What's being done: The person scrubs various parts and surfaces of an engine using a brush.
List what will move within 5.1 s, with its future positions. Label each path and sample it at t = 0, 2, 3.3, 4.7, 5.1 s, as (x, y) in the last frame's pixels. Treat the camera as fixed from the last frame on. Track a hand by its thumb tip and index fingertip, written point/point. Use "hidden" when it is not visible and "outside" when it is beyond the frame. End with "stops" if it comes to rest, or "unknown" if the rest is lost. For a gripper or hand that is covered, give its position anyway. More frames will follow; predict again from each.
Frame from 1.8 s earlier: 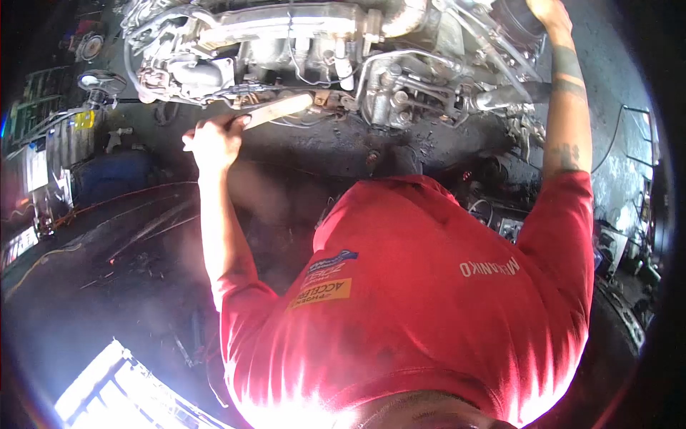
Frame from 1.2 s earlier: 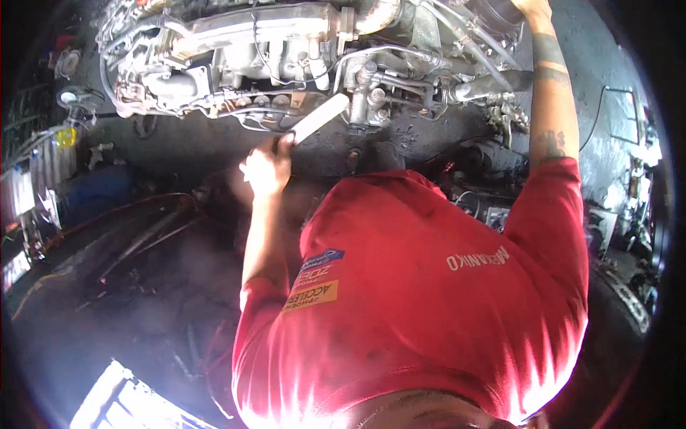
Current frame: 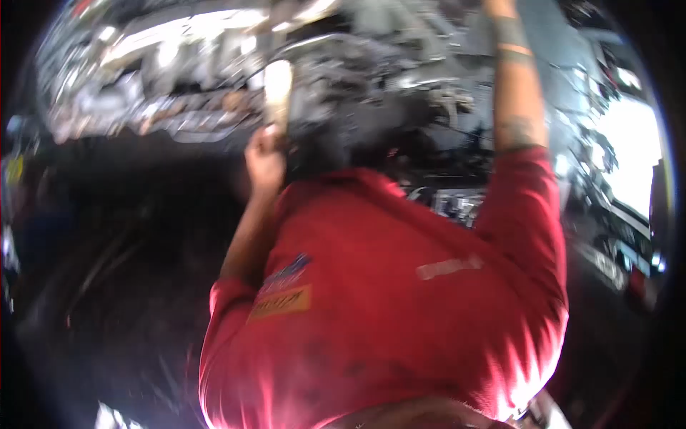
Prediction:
wooden-handled wire brush: (277, 107) hidden (270, 111) (242, 89) (309, 40)

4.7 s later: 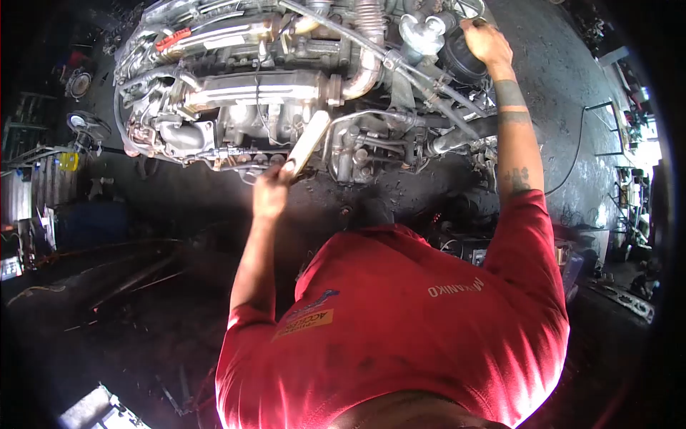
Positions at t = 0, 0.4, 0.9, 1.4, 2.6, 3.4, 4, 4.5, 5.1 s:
wooden-handled wire brush: (302, 150) (354, 115) (352, 115) (395, 125) (237, 221) (142, 163) (167, 178) (175, 172) (169, 184)
left hand: (291, 160)/(292, 169) (333, 116)/(321, 121) (331, 120)/(318, 127) (379, 124)/(358, 124) (250, 228)/(229, 227) (155, 166)/(147, 165) (172, 181)/(167, 181) (176, 174)/(177, 169) (171, 183)/(170, 177)
right hand: (466, 17)/(476, 19) (465, 18)/(474, 17) (462, 18)/(475, 23) (462, 18)/(478, 22) (451, 33)/(464, 20) (471, 35)/(476, 35) (473, 30)/(478, 31) (471, 29)/(477, 33) (478, 30)/(487, 31)

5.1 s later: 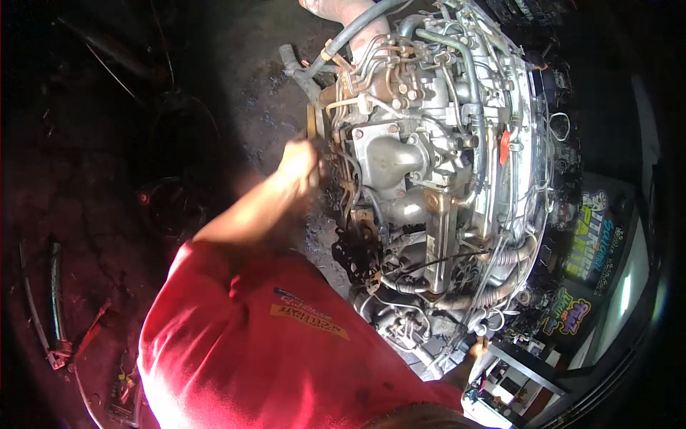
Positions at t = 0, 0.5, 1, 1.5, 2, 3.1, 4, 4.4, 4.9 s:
wooden-handled wire brush: (313, 134) (314, 153) (306, 148) (328, 130) (346, 96) (412, 56) (401, 45) (409, 44) (360, 36)
left hand: (317, 140)/(325, 136) (317, 152)/(321, 153) (318, 149)/(317, 139) (322, 151)/(322, 124) (342, 127)/(339, 95) (390, 58)/(400, 46) (380, 47)/(388, 37) (386, 46)/(391, 40) (343, 48)/(357, 28)

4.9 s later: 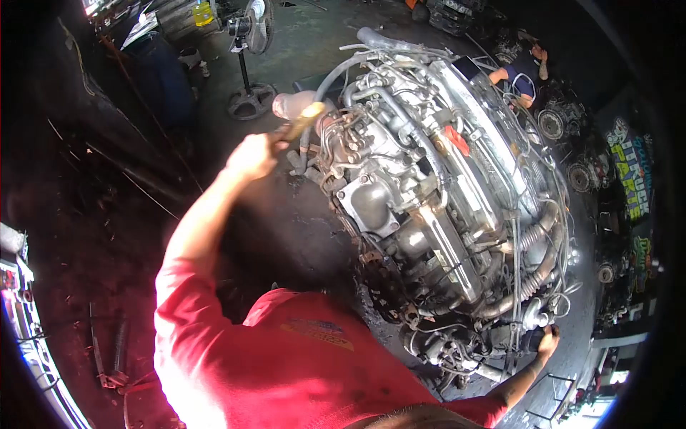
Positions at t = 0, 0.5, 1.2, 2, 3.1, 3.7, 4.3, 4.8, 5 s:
wooden-handled wire brush: (294, 128) (338, 115) (337, 147) (355, 191) (340, 155) (356, 123) (356, 116) (380, 146) (358, 102)
left hand: (287, 140)/(291, 124) (331, 128)/(332, 118) (335, 165)/(329, 144) (358, 198)/(342, 178) (343, 165)/(337, 147) (357, 138)/(358, 133) (356, 135)/(353, 113) (366, 156)/(370, 128) (363, 122)/(360, 98)

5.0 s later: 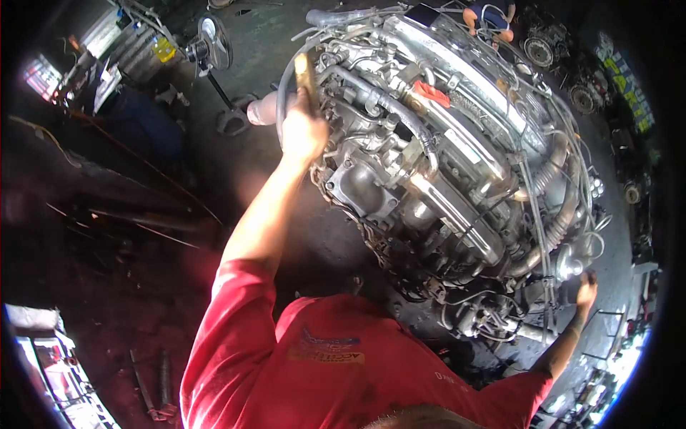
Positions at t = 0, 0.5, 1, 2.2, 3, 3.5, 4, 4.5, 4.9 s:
wooden-handled wire brush: (305, 91) (317, 104) (325, 124) (410, 176) (446, 188) (428, 195) (451, 184) (464, 186) (450, 217)
left hand: (317, 110)/(307, 86) (304, 132)/(306, 99) (300, 125)/(306, 114) (388, 160)/(386, 156) (427, 183)/(414, 170) (421, 209)/(431, 190) (430, 200)/(435, 187) (444, 208)/(456, 183) (427, 246)/(444, 215)

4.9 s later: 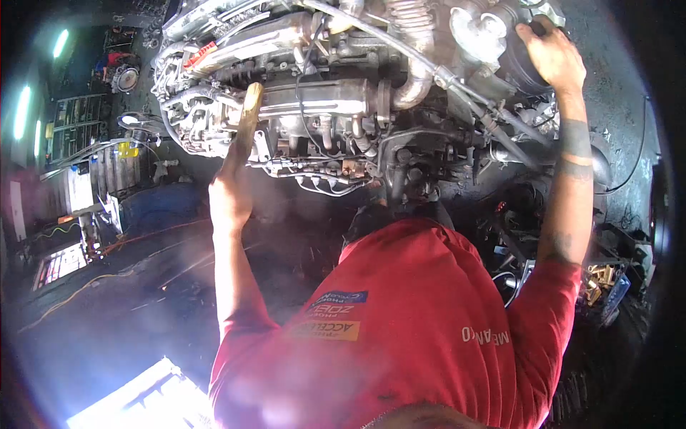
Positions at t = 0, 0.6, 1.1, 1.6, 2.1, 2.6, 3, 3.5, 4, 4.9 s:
wooden-handled wire brush: (244, 131) (231, 80) (294, 61) (297, 60) (328, 42) outside outside outside (325, 4) outside
left hand: (242, 168)/(231, 139) (198, 112)/(192, 92) (292, 90)/(283, 66) (303, 91)/(291, 67) (325, 73)/(308, 48) (302, 19)/(295, 4) outside (368, 6)/outside (341, 48)/(319, 10) outside
right hand: (523, 23)/(539, 15) (526, 24)/(544, 27) (527, 23)/(543, 36) (522, 21)/(536, 34) (524, 24)/(537, 36) (524, 23)/(539, 39) (521, 26)/(533, 22) (523, 26)/(534, 27) (524, 26)/(538, 24) (525, 31)/(540, 25)

